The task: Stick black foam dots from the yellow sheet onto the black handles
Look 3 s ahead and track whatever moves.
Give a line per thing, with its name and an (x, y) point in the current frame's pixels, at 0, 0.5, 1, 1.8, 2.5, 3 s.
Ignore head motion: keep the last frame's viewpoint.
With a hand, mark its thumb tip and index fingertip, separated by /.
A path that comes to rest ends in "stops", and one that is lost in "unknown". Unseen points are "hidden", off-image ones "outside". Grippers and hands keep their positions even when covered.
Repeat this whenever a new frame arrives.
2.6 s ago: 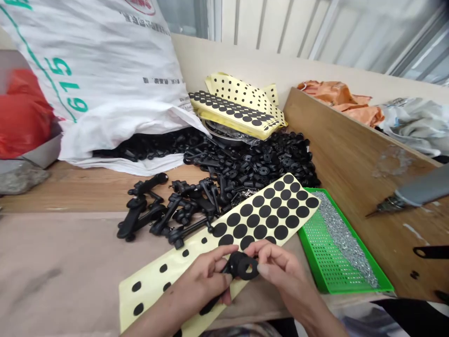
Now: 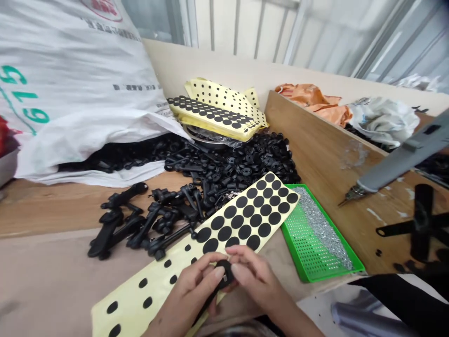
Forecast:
black foam ring dot: (210, 246) (210, 246) (210, 246) (210, 246) (211, 250) (225, 255)
right hand: (234, 263)/(225, 255) (201, 311)/(192, 281) (220, 247)/(213, 247) (221, 248)/(214, 256) (222, 245)/(215, 253) (219, 254)/(215, 264)

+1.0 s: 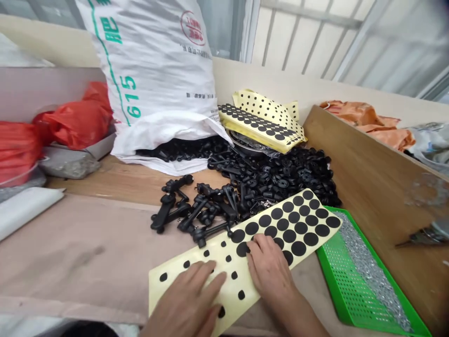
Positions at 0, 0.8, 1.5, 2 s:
black foam ring dot: (243, 249) (243, 249) (244, 252) (259, 262)
right hand: (253, 252)/(245, 250) (256, 253)/(248, 259) (256, 250)/(249, 257) (253, 259)/(251, 267)

